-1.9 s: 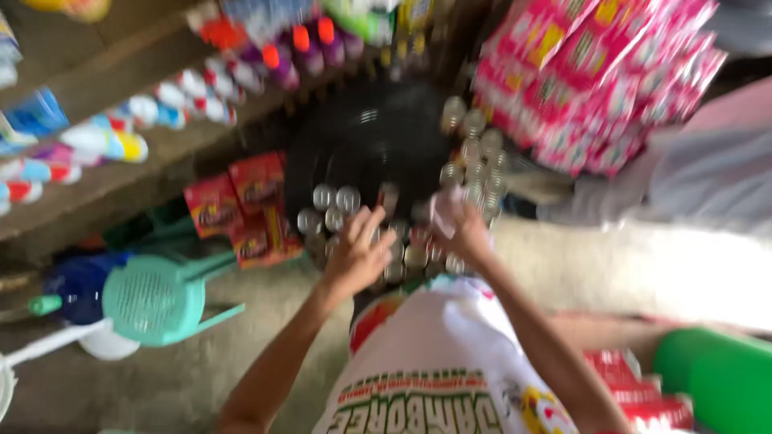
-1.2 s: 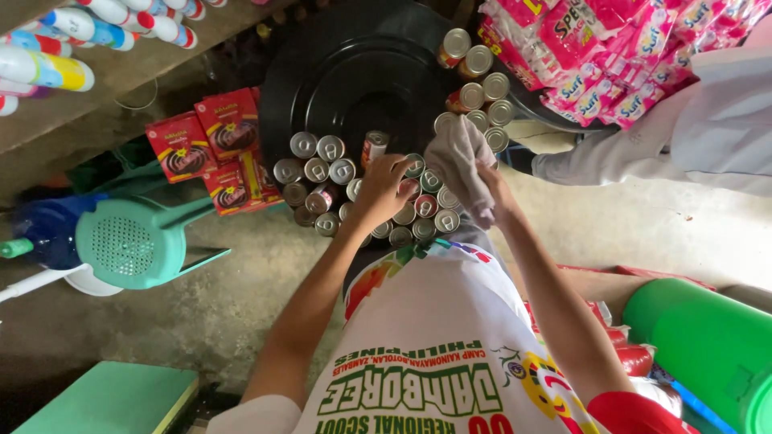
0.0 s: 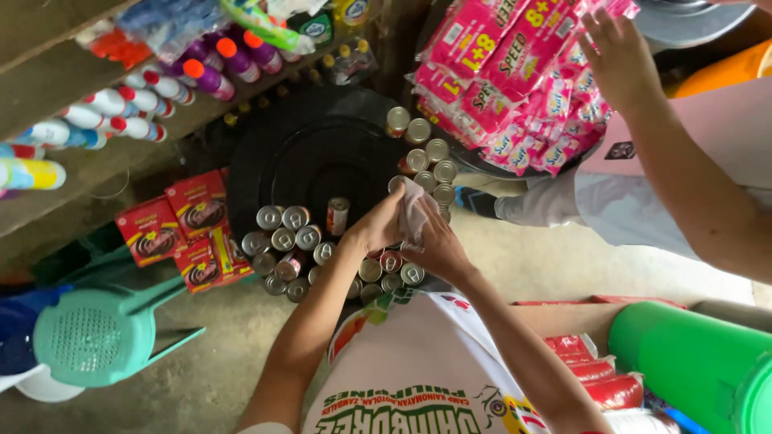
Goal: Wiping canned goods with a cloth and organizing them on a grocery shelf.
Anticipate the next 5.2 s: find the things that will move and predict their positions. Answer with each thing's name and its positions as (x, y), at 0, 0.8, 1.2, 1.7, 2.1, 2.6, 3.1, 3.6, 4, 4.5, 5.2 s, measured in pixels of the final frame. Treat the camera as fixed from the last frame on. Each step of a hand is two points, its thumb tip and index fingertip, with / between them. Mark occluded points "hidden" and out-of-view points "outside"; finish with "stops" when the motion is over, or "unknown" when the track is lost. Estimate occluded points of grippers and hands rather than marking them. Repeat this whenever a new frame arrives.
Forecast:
grey wiping cloth: (414, 215) (462, 227) (473, 192) (433, 163) (399, 203) (409, 214) (418, 203) (437, 163) (415, 184) (406, 169) (420, 171)
red and yellow Lucky 7 can: (397, 122) (405, 116) (395, 115) (403, 172) (375, 186) (383, 193) (392, 202) (399, 193) (387, 180) (380, 172) (389, 177)
left hand: (402, 183)/(425, 198) (406, 140)/(392, 115) (385, 130)/(368, 116) (407, 180)/(407, 160) (388, 184)/(406, 167) (396, 172)/(419, 161) (386, 165)/(417, 164) (380, 148)/(410, 145) (381, 149)/(403, 132) (360, 139)/(405, 135) (375, 150)/(383, 136)
right hand: (399, 251)/(413, 202) (483, 226)/(473, 217) (481, 216)/(482, 200) (405, 190)/(441, 155) (394, 235)/(403, 199) (416, 236)/(401, 205) (409, 231)/(429, 186) (429, 198)/(433, 152) (407, 218)/(417, 170) (396, 204)/(412, 149) (416, 197)/(422, 158)

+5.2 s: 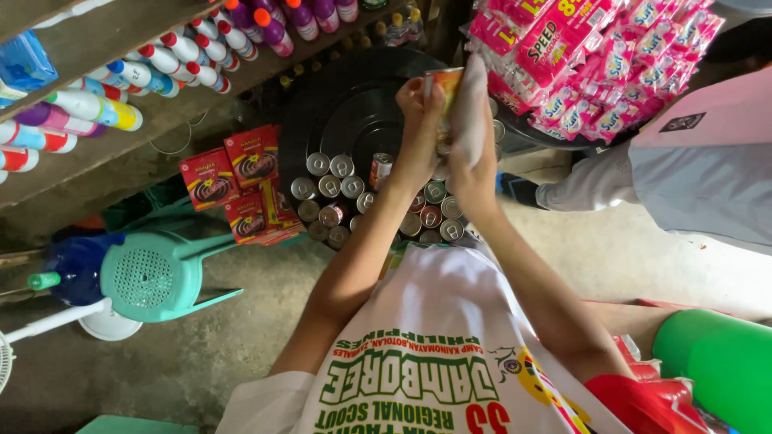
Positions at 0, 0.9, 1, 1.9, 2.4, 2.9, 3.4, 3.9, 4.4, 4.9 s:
grey wiping cloth: (470, 111) (470, 108) (459, 125) (455, 108) (456, 128) (447, 137) (470, 143) (478, 127) (488, 100) (484, 100)
red and yellow Lucky 7 can: (443, 102) (431, 101) (433, 103) (420, 90) (425, 102) (432, 81) (443, 81) (467, 94) (455, 108) (451, 98)
left hand: (428, 86)/(436, 77) (438, 129)/(438, 81) (443, 128)/(443, 79) (404, 91)/(426, 103) (405, 99)/(422, 114) (422, 91)/(434, 76) (422, 81)/(463, 79) (490, 139)/(471, 67) (450, 117)/(463, 70) (459, 126)/(445, 76)
right hand: (464, 134)/(473, 101) (475, 150)/(457, 108) (468, 160)/(447, 117) (449, 135)/(458, 92) (457, 145)/(457, 112) (454, 159)/(441, 123) (469, 157)/(477, 128) (483, 145)/(476, 96) (483, 107)/(492, 82) (482, 108)/(487, 81)

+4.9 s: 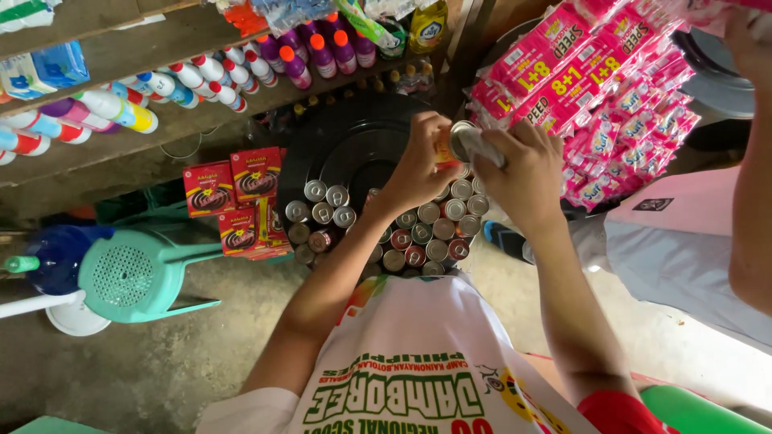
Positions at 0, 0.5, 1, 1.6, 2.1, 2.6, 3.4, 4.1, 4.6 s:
grey wiping cloth: (484, 147) (460, 178) (450, 182) (456, 176) (462, 163) (491, 141) (489, 132) outside (454, 188)
red and yellow Lucky 7 can: (455, 142) (460, 138) (456, 147) (439, 155) (433, 145) (452, 157) (460, 163) (455, 192) (454, 163)
left hand: (459, 167)/(452, 123) (446, 140)/(457, 128) (441, 145)/(461, 139) (434, 151)/(458, 142) (415, 130)/(449, 134) (433, 137)/(462, 139) (468, 189)/(464, 152) (451, 215)/(460, 167) (458, 191)/(450, 139)
right hand: (482, 154)/(488, 132) (471, 183)/(479, 144) (456, 195)/(461, 169) (451, 197)/(461, 172) (456, 177)/(468, 153) (481, 159)/(496, 130) (491, 142)/(489, 134) outside (497, 153)/(463, 147)

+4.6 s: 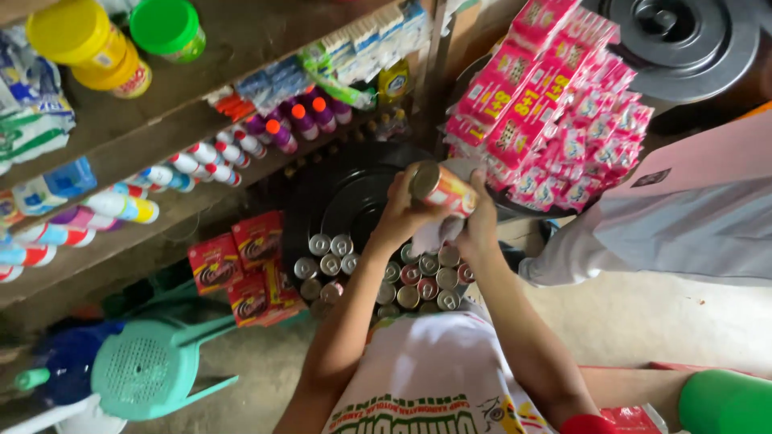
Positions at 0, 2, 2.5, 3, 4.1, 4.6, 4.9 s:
grey wiping cloth: (446, 211) (462, 274) (453, 264) (442, 239) (481, 265) (482, 277) (508, 254)
red and yellow Lucky 7 can: hidden (446, 219) (446, 219) hidden (427, 213) (423, 211) (425, 202)
right hand: (477, 172)/(446, 173) (480, 258)/(469, 250) (592, 127)/(559, 119) (462, 252)/(461, 231) (495, 268)/(488, 260) (496, 280)/(489, 271) (518, 268)/(514, 256)

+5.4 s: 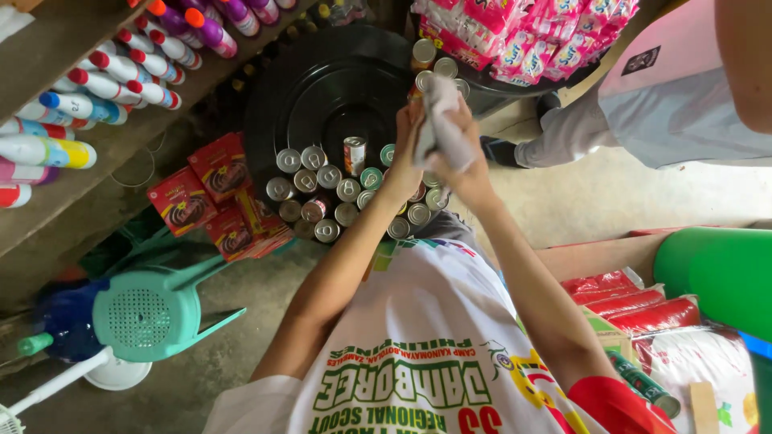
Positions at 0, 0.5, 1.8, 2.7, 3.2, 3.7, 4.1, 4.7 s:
grey wiping cloth: (442, 124) (465, 105) (429, 132) (453, 125) (449, 122) (421, 151) (408, 163) (435, 116)
red and yellow Lucky 7 can: (416, 111) (427, 117) hidden (427, 119) (420, 117) (418, 106) (411, 108) (407, 130)
left hand: (439, 139)/(429, 104) (406, 101)/(429, 92) (405, 107)/(412, 89) (413, 101)/(442, 91) (435, 133)/(434, 96) (392, 104)/(425, 93) (382, 97)/(430, 112) (397, 108)/(423, 104)
right hand: (427, 163)/(448, 111) (441, 135)/(446, 116) (420, 161)/(431, 114) (432, 156)/(457, 105) (441, 151)/(447, 101) (420, 193)/(410, 154) (410, 209)/(395, 172) (428, 149)/(430, 105)

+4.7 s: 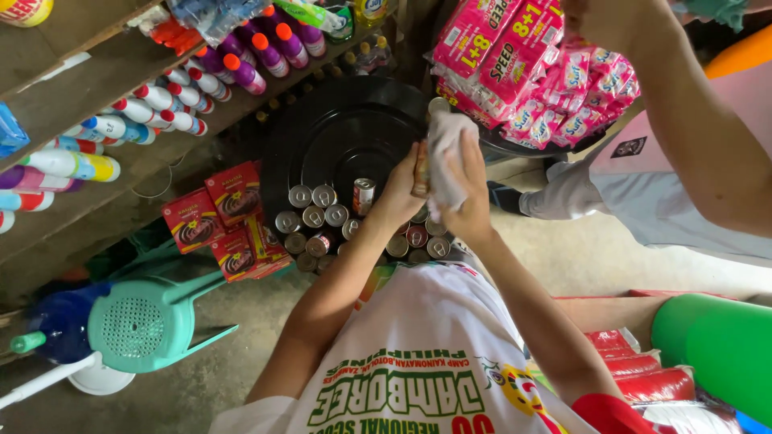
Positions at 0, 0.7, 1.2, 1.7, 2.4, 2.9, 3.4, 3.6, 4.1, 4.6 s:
grey wiping cloth: (449, 159) (461, 190) (451, 169) (463, 154) (450, 169) (457, 158) (457, 159) (450, 164) (450, 146) (452, 156)
red and yellow Lucky 7 can: (421, 169) (430, 161) (428, 159) (433, 159) (430, 161) (430, 161) (428, 157) (420, 151) (399, 139) (401, 133)
left hand: (415, 148)/(438, 147) (440, 177)/(434, 138) (447, 177)/(443, 136) (437, 177)/(439, 140) (447, 171)/(437, 140) (444, 177)/(437, 139) (434, 174)/(431, 136) (440, 169)/(421, 127) (376, 131)/(417, 115) (372, 126)/(417, 111)
right hand: (440, 188)/(445, 149) (460, 220)/(449, 182) (456, 199)/(443, 154) (462, 192)/(450, 150) (455, 204)/(437, 164) (460, 188)/(447, 148) (465, 193)/(452, 145) (446, 200)/(447, 148) (436, 182)/(453, 140) (447, 200)/(442, 151)

